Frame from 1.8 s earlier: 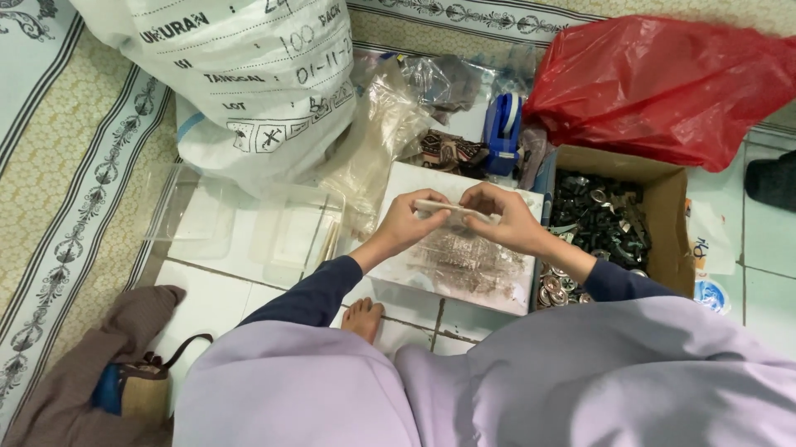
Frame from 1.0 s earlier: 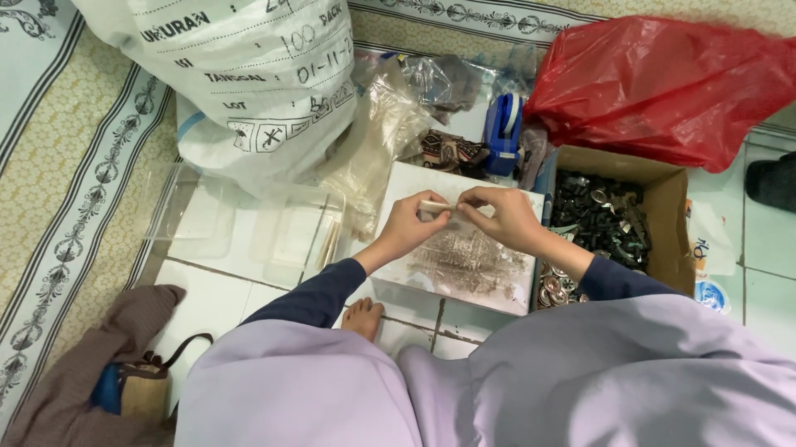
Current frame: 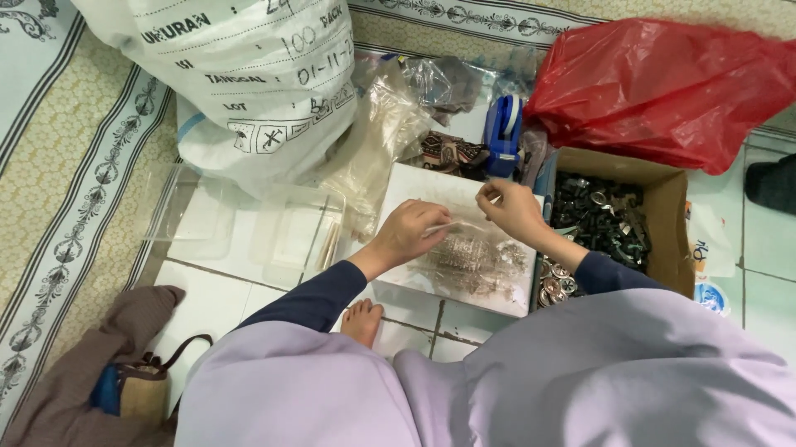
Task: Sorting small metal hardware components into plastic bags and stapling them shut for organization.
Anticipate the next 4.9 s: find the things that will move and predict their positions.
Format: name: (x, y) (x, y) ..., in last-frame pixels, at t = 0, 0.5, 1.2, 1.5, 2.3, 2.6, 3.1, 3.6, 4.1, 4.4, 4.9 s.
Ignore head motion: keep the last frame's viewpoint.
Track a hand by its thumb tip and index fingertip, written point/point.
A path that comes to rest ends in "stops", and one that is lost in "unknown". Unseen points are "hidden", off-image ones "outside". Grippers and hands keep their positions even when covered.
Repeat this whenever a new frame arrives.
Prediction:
small rolled clear plastic packet: (442, 227) (448, 203) (453, 207) (450, 207) (445, 205) (453, 206) (464, 198) (463, 184) (460, 183) (458, 187) (452, 191)
left hand: (448, 229)/(448, 222) (446, 204)/(441, 201) (454, 208)/(451, 204) (451, 212)/(445, 202) (459, 214)/(464, 202) (451, 209)/(462, 204) (452, 202)/(462, 189) (443, 184)/(447, 169) (434, 184)/(446, 167) (435, 184)/(448, 178) (440, 191)/(442, 196)
right hand: (479, 200)/(480, 195) (492, 251)/(494, 251) (473, 220)/(471, 194) (469, 210)/(463, 202) (473, 199)/(463, 194) (478, 202)/(466, 203) (479, 207)/(466, 175) (489, 184)/(472, 180) (469, 195)/(458, 190) (473, 195)/(460, 180) (471, 193)/(451, 183)

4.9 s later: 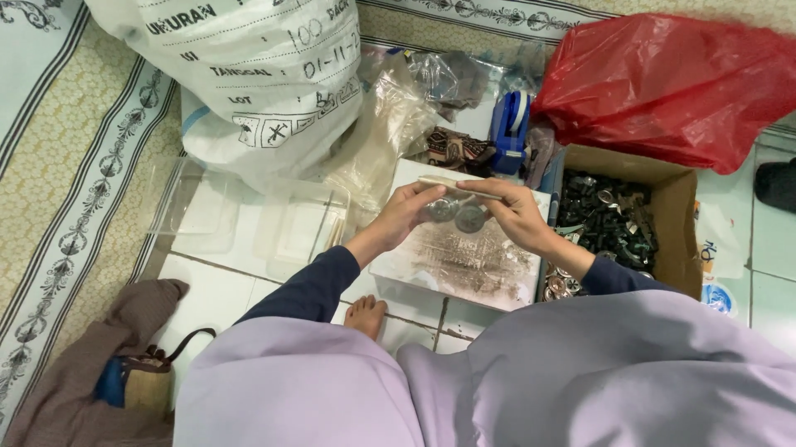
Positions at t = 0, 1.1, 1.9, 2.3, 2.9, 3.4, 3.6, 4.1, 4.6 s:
left hand: (446, 188)/(448, 193) (438, 191)/(449, 182) (463, 208)/(459, 200) (455, 202)/(459, 187) (460, 203)/(467, 195) (452, 190)/(460, 188) (444, 183)/(452, 183) (443, 181)/(445, 175) (446, 185)/(440, 182)
right hand: (478, 191)/(457, 180) (485, 199)/(462, 185) (470, 197)/(462, 191) (470, 203)/(467, 190) (476, 197)/(472, 200) (480, 193)/(470, 192) (475, 194)/(465, 176) stops

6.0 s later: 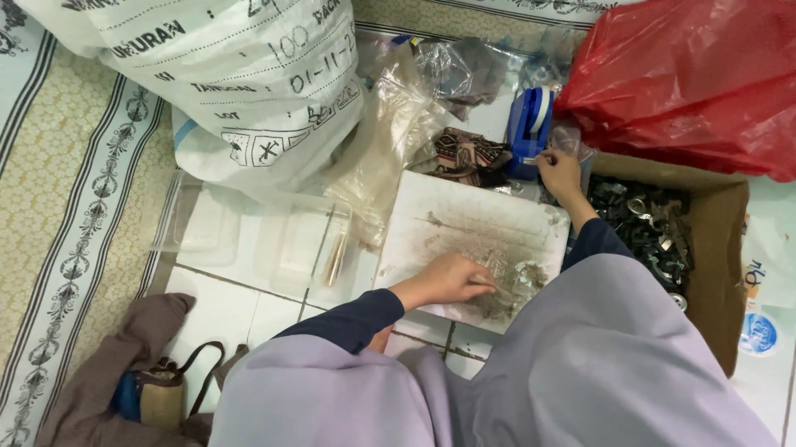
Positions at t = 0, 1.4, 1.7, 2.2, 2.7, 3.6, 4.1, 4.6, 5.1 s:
small rolled clear plastic packet: (490, 278) (496, 279) (496, 279) (496, 279) (495, 278) (412, 199) (405, 208) (407, 205) (406, 201)
left hand: (492, 293)/(492, 287) (495, 285)/(497, 279) (495, 285)/(497, 279) (494, 285)/(496, 279) (494, 285)/(495, 280) (418, 197)/(417, 202) (404, 202)/(409, 208) (397, 200)/(407, 203) (396, 197)/(401, 203)
right hand: (539, 155)/(541, 152) (535, 169)/(540, 177) (528, 172)/(539, 178) (526, 175)/(538, 177) (527, 184)/(536, 185) (455, 181)/(459, 174) (411, 213)/(410, 208) (408, 209)/(429, 198) (400, 207)/(407, 203)

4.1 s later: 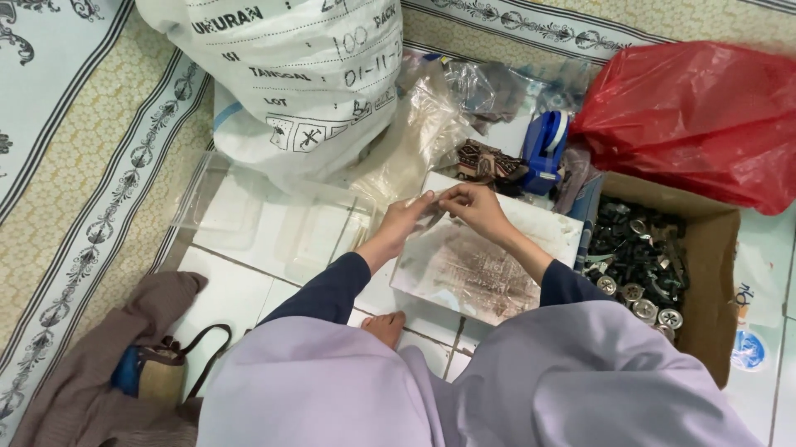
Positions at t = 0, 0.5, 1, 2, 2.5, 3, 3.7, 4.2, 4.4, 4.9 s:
small rolled clear plastic packet: (433, 199) (436, 195) (435, 193) (343, 230) (363, 240) stops
left hand: (436, 191)/(435, 201) (431, 187)/(435, 195) (428, 186)/(427, 196) (342, 240)/(335, 240) (362, 249)/(356, 252) (385, 266)/(350, 240) (383, 263)/(354, 236) (379, 255)/(354, 237) (386, 236)/(357, 214) (474, 185)/(468, 173)
right hand: (438, 204)/(437, 200) (438, 198)/(456, 192) (431, 195)/(436, 194) (353, 219)/(348, 217) (374, 221)/(367, 223) (386, 242)/(369, 223) (382, 239)/(365, 222) (382, 240)/(362, 219) (392, 237)/(375, 210) (507, 203)/(507, 191)

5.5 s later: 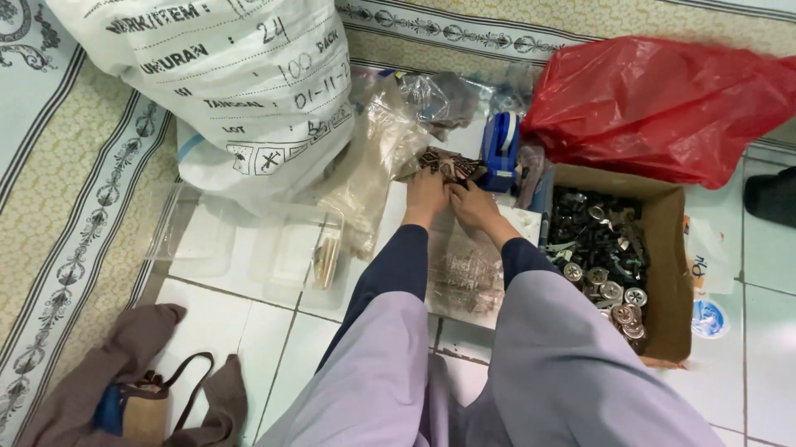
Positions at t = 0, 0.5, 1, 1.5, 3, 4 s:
brown patterned cloth: (450, 166) (453, 170) (450, 176) (487, 231) (482, 231) (483, 261)
left hand: (446, 185)/(438, 178) (448, 184)/(442, 177) (455, 180)/(459, 172) (517, 181)/(494, 196) (516, 211)/(507, 207) (492, 244)/(486, 239)
right hand: (449, 194)/(449, 187) (450, 180)/(465, 177) (461, 175)/(460, 171) (522, 182)/(519, 203) (519, 204)/(505, 205) (506, 245)/(521, 245)

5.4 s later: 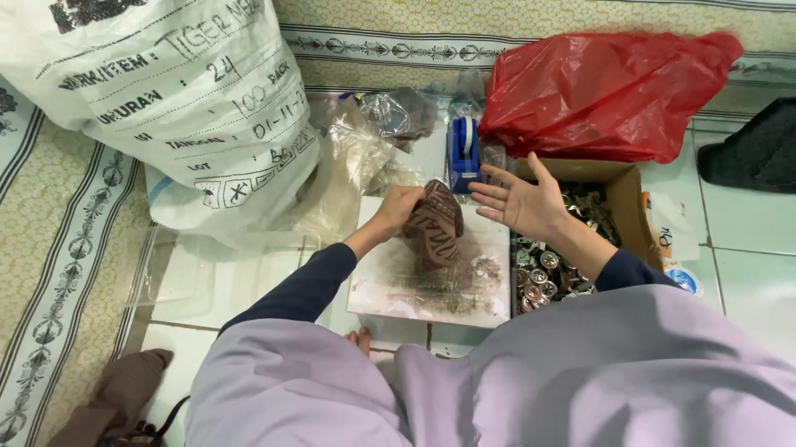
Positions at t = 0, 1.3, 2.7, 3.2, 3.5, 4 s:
left hand: (424, 195)/(424, 206) (453, 194)/(457, 203) (442, 185)/(449, 194) (455, 189)/(454, 194) (450, 188)/(453, 196) (457, 204)/(454, 206)
right hand: (532, 150)/(482, 167) (517, 163)/(463, 178) (505, 167)/(463, 174) (509, 165)/(464, 177) (499, 167)/(455, 178) (493, 178)/(453, 201)

